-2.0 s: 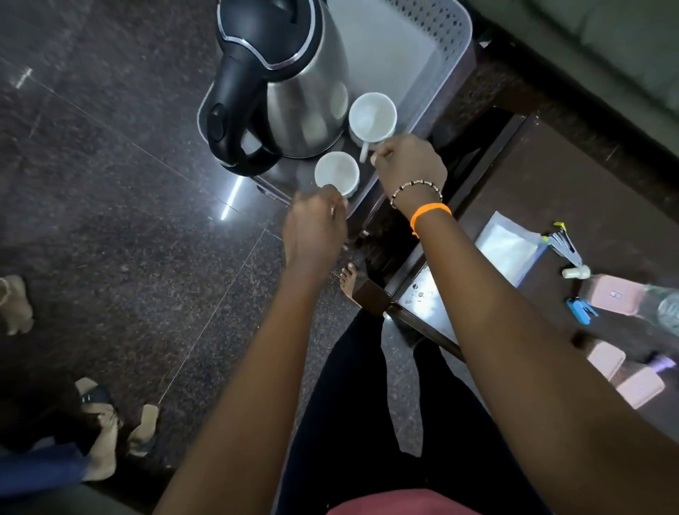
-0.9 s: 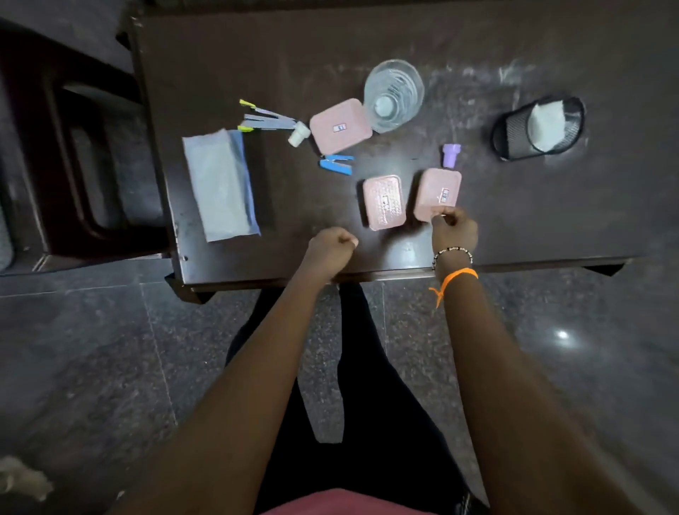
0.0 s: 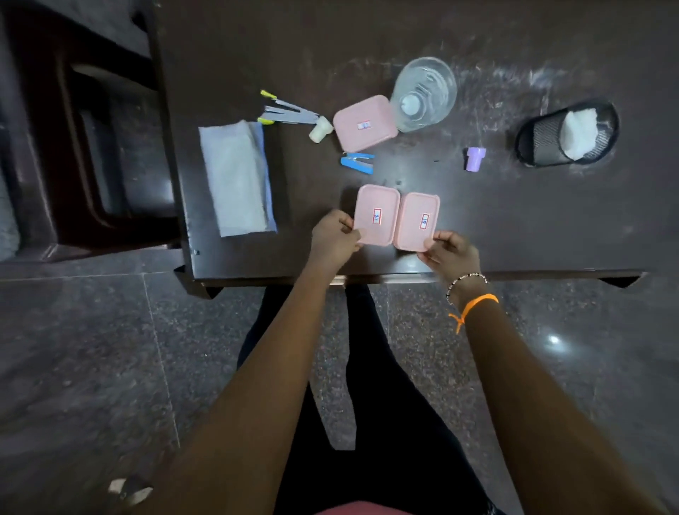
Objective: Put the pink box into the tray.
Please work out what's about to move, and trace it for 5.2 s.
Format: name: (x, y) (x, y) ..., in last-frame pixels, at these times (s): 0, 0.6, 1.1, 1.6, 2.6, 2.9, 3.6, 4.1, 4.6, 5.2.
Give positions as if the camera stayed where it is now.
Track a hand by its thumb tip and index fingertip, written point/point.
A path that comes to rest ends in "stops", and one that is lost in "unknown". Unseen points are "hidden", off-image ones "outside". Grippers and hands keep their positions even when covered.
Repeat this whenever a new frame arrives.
pink lidded box: (377, 214) outside outside outside outside outside outside outside hidden hidden
pink lidded box: (417, 222) (49, 177) outside outside outside stops
pink lidded box: (365, 124) (365, 124) (365, 124) (365, 124) (365, 124) (365, 124) (353, 114) (258, 91) (36, 81) outside
grey stapler with yellow tip: (287, 110) (287, 110) (287, 110) (287, 110) (287, 110) (287, 110) (295, 91) (203, 107) outside outside
left hand: (356, 234)/(354, 229) outside outside outside (220, 182)/(235, 184) (287, 148)/(300, 142) (283, 99)/(292, 87) (200, 137)/(200, 115) outside outside
right hand: (425, 245)/(429, 239) (86, 194)/(63, 185) outside outside (283, 187)/(274, 181) (366, 160)/(360, 162) (360, 131)/(363, 143) (266, 111)/(252, 97) (52, 97)/(29, 95) outside

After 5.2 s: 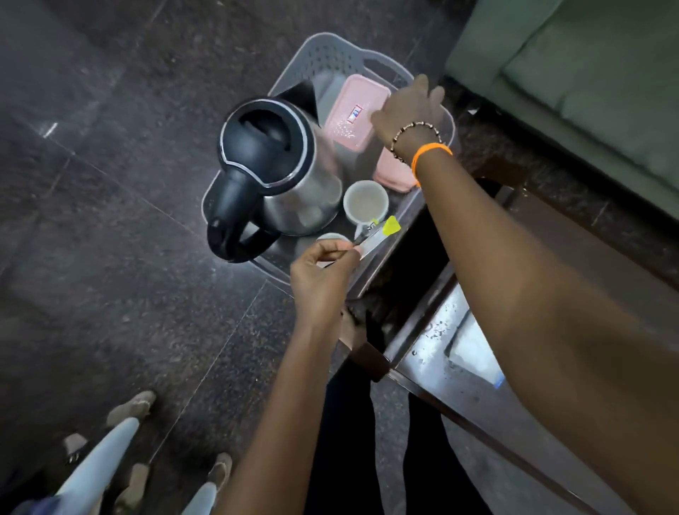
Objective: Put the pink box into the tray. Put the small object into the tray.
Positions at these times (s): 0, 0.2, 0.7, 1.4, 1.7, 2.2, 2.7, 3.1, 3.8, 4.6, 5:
pink lidded box: (395, 170) (395, 170) (395, 170) (406, 153) (402, 158) stops
pink lidded box: (355, 111) (363, 142) stops
grey stapler with yellow tip: (376, 237) (376, 230) (380, 216) (409, 191) (414, 169) (367, 93) (373, 106) stops
small blue stapler: (589, 381) (589, 381) (589, 381) (589, 381) (589, 381) (589, 381) (589, 381) (589, 381) (588, 372) (569, 343) (443, 226)
small white bottle: (577, 338) (577, 338) (577, 338) (577, 338) (577, 338) (577, 338) (577, 338) (577, 338) (585, 342) (536, 318) (382, 242)
left hand: (359, 247)/(352, 246) (360, 238)/(354, 237) (366, 231)/(357, 229) (386, 200)/(381, 195) (388, 180)/(384, 175) (383, 206)/(389, 196) (376, 208)/(384, 200) (434, 263)/(448, 260) (571, 365)/(588, 349) (539, 334)/(551, 307) (396, 244)/(383, 241)
right hand: (378, 110)/(391, 105) (382, 129)/(402, 109) (395, 113)/(397, 108) (425, 147)/(414, 117) (408, 159)/(406, 157) (370, 90)/(381, 85) (403, 89)/(398, 82) (487, 233)/(476, 230) (577, 393)/(567, 373) (565, 361)/(571, 332) (441, 248)/(436, 211)

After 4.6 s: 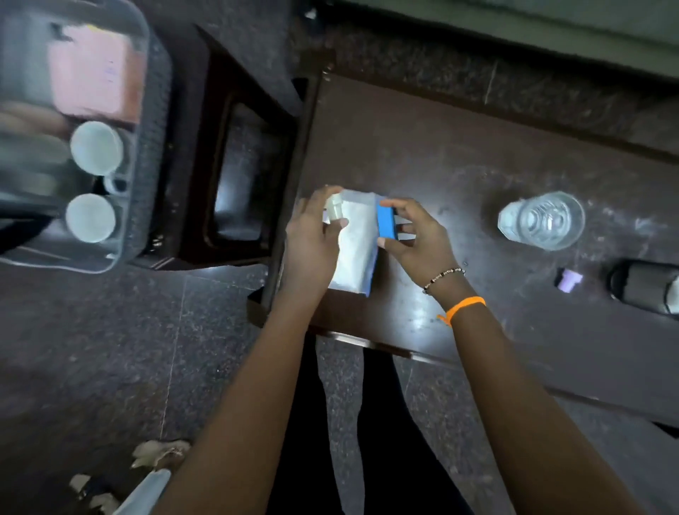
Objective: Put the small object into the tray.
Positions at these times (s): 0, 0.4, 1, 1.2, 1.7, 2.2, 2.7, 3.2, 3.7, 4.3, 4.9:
small blue stapler: (386, 222) (119, 135) (17, 56) (26, 63) (47, 79) stops
small white bottle: (335, 207) (65, 180) (62, 178) (63, 170) (72, 125) (39, 46) (51, 50) stops
small purple bottle: (569, 280) (569, 280) (569, 280) (569, 280) (569, 280) (569, 280) (569, 280) (569, 280) (572, 282) (475, 277) (214, 176)
left hand: (338, 222)/(341, 189) (93, 177)/(92, 179) (75, 182)/(67, 164) (86, 182)/(45, 149) (75, 133)/(32, 126) (77, 170)/(56, 161) (114, 175)/(102, 165) (413, 250)/(429, 252) (509, 288)/(525, 291) (438, 283)/(451, 284) (137, 220)/(138, 212)
right hand: (381, 242)/(379, 209) (150, 164)/(129, 123) (16, 71)/(2, 53) (13, 60)/(17, 63) (43, 122)/(38, 113) (13, 28)/(17, 29) (139, 135)/(134, 133) (450, 268)/(439, 261) (574, 297)/(565, 282) (490, 298)/(476, 288) (202, 189)/(194, 174)

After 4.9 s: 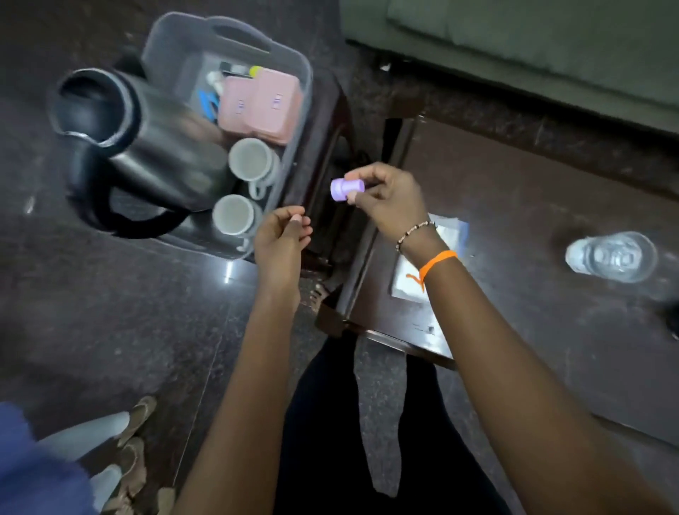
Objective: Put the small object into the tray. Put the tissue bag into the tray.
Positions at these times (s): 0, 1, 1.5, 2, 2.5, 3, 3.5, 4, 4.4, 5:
white tissue bag: (426, 258) (426, 258) (426, 258) (430, 257) (438, 263) (426, 273) (309, 157) (203, 65) (190, 71) (221, 77)
left hand: (295, 217)/(304, 210) (245, 156)/(243, 143) (328, 231)/(338, 227) (406, 280)/(406, 273) (434, 288)/(426, 281) (404, 240)/(398, 231) (233, 168)/(251, 161) (250, 169)/(253, 157) (246, 170)/(249, 158) (390, 243)/(403, 240)
right hand: (353, 198)/(346, 185) (294, 64)/(283, 59) (383, 226)/(374, 218) (448, 297)/(449, 284) (454, 298)/(455, 288) (454, 302)/(446, 279) (370, 184)/(371, 166) (252, 63)/(271, 42) (269, 68)/(254, 81) (432, 238)/(420, 228)

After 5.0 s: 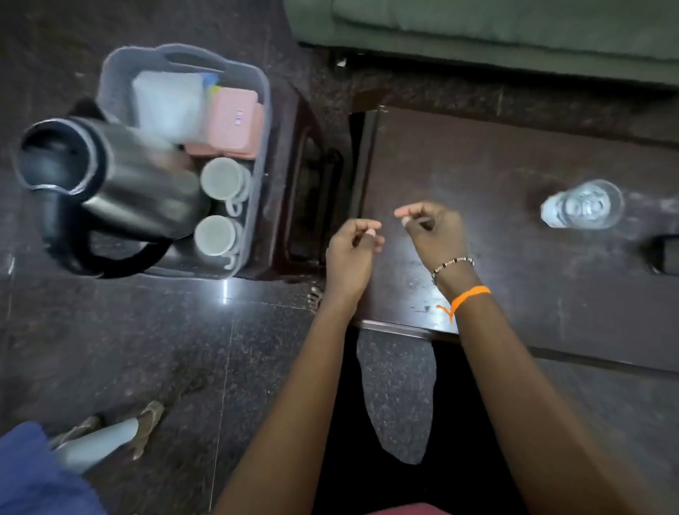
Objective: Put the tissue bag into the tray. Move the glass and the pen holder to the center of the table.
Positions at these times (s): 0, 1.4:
clear drinking glass: (584, 206) (568, 204)
black mesh pen holder: (663, 255) outside
left hand: (367, 234)/(379, 228) (611, 251)/(581, 219)
right hand: (407, 220)/(394, 214) (652, 246)/(664, 233)

